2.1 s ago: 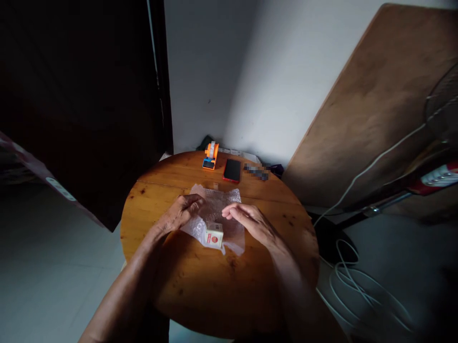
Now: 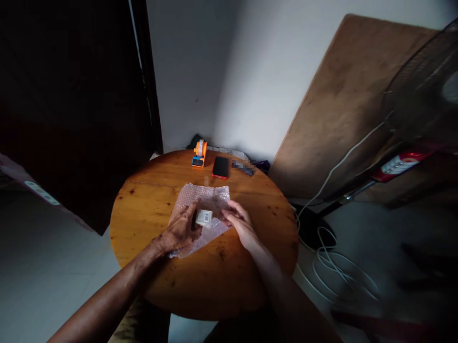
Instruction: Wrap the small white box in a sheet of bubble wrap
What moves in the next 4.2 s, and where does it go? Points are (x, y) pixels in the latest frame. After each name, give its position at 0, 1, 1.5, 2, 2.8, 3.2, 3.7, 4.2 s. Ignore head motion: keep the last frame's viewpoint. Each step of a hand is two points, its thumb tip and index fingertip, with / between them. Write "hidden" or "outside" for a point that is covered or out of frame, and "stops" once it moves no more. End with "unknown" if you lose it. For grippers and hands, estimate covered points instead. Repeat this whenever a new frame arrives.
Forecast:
small white box: (204, 218) (201, 217) (202, 216) (204, 212) stops
left hand: (199, 229)/(200, 200) (188, 201)/(192, 192) (187, 198)/(185, 184) (185, 195)/(184, 180) (184, 193)/(185, 179) (184, 189)/(186, 179) (198, 219)/(208, 195) (198, 216)/(207, 196)
right hand: (224, 212)/(226, 201) (219, 203)/(211, 201) (203, 218)/(203, 198) (209, 217)/(200, 196) (209, 215)/(204, 193) (206, 215)/(204, 193) (216, 212)/(208, 190) (218, 206)/(211, 191)

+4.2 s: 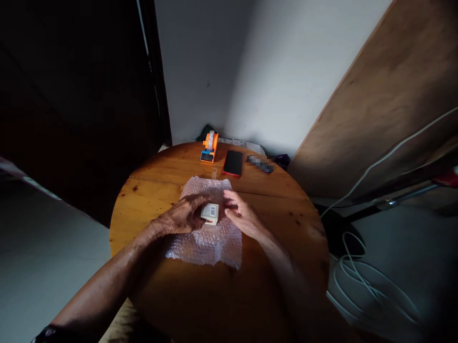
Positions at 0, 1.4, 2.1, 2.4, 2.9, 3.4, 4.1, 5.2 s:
sheet of bubble wrap: (207, 226) (208, 212) (213, 205) (215, 205) (214, 205) (214, 208) (212, 207) (207, 205)
left hand: (204, 221)/(215, 199) (203, 223)/(215, 209) (201, 219)/(202, 207) (206, 210)/(201, 210) (209, 210)/(200, 209) (209, 213)/(201, 210) (207, 213)/(211, 210) (212, 219)/(210, 211)
right hand: (226, 210)/(220, 192) (224, 225)/(225, 227) (228, 211)/(240, 219) (228, 213)/(241, 221) (222, 210)/(224, 214) (224, 211)/(234, 218) (224, 207)/(238, 215) (210, 222)/(210, 217)

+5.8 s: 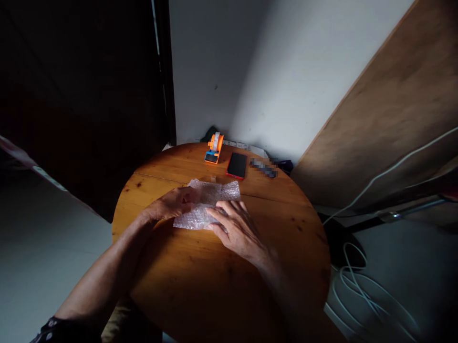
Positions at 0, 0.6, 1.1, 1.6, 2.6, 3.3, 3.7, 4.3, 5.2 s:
sheet of bubble wrap: (207, 205) (203, 205) (206, 205) (212, 203) (223, 201) (225, 207) (225, 207) (221, 205) (218, 200)
left hand: (191, 207)/(198, 201) (184, 207)/(178, 199) (195, 211)/(187, 215) (201, 210)/(197, 212) (216, 216)/(219, 212) (212, 218)/(220, 212) (211, 218)/(220, 213) (213, 219)/(224, 215) (214, 216)/(216, 201)
right hand: (211, 224)/(207, 215) (210, 223)/(208, 217) (210, 223)/(208, 216) (208, 223)/(205, 218) (227, 218)/(218, 198) (235, 215)/(248, 199) (236, 215)/(250, 201) (224, 211)/(230, 193) (215, 227)/(210, 196)

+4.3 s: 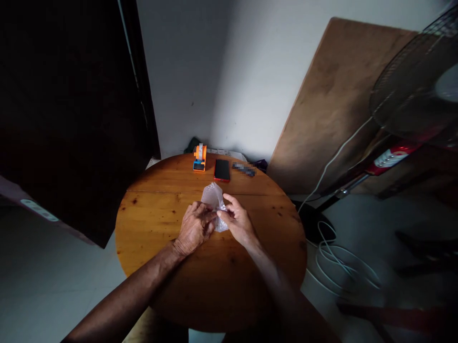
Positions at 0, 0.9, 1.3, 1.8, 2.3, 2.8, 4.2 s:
sheet of bubble wrap: (215, 206) (212, 202) (213, 208) (212, 206) (212, 204) (213, 204) (210, 224)
left hand: (211, 219)/(219, 215) (211, 217)/(210, 204) (210, 219)/(210, 202) (210, 220)/(212, 200) (211, 219)/(218, 209) (211, 219)/(217, 209) (206, 227)/(209, 219)
right hand: (219, 211)/(221, 194) (213, 226)/(205, 200) (225, 206)/(228, 196) (213, 201)/(214, 189) (213, 199)/(212, 197) (213, 199)/(213, 202) (221, 222)/(219, 226)

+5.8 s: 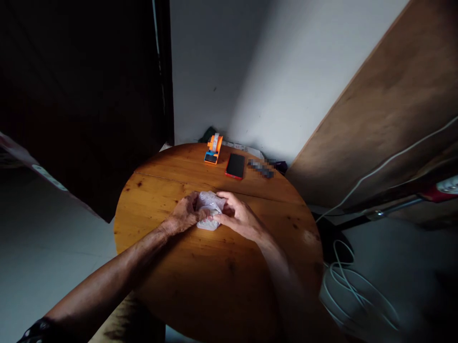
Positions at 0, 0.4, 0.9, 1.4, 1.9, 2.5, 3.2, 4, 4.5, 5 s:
sheet of bubble wrap: (209, 211) (209, 209) (210, 210) (209, 209) (210, 210) (208, 212) (209, 213) (209, 217) (211, 221) (211, 222)
right hand: (214, 216)/(214, 198) (220, 211)/(220, 211) (219, 205)/(217, 213) (212, 212)/(208, 214) (223, 201)/(222, 198) (215, 204)/(214, 206) (214, 215)/(212, 213) (209, 232)/(207, 209) (211, 223)/(210, 203) (217, 200)/(217, 192)

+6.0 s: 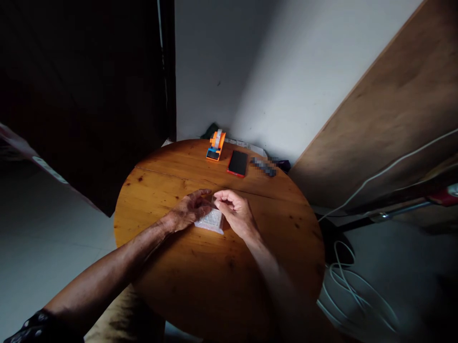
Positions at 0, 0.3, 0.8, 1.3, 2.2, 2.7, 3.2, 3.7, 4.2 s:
left hand: (213, 209)/(212, 193) (213, 209)/(212, 194) (213, 208)/(214, 199) (211, 209)/(212, 206) (205, 210)/(209, 210) stops
right hand: (217, 201)/(213, 197) (217, 202)/(215, 204) (216, 203)/(213, 207) (215, 205)/(212, 209) (216, 214)/(210, 223) (215, 218)/(208, 226) (224, 207)/(218, 209) (218, 227)/(211, 198) (219, 224)/(209, 201)

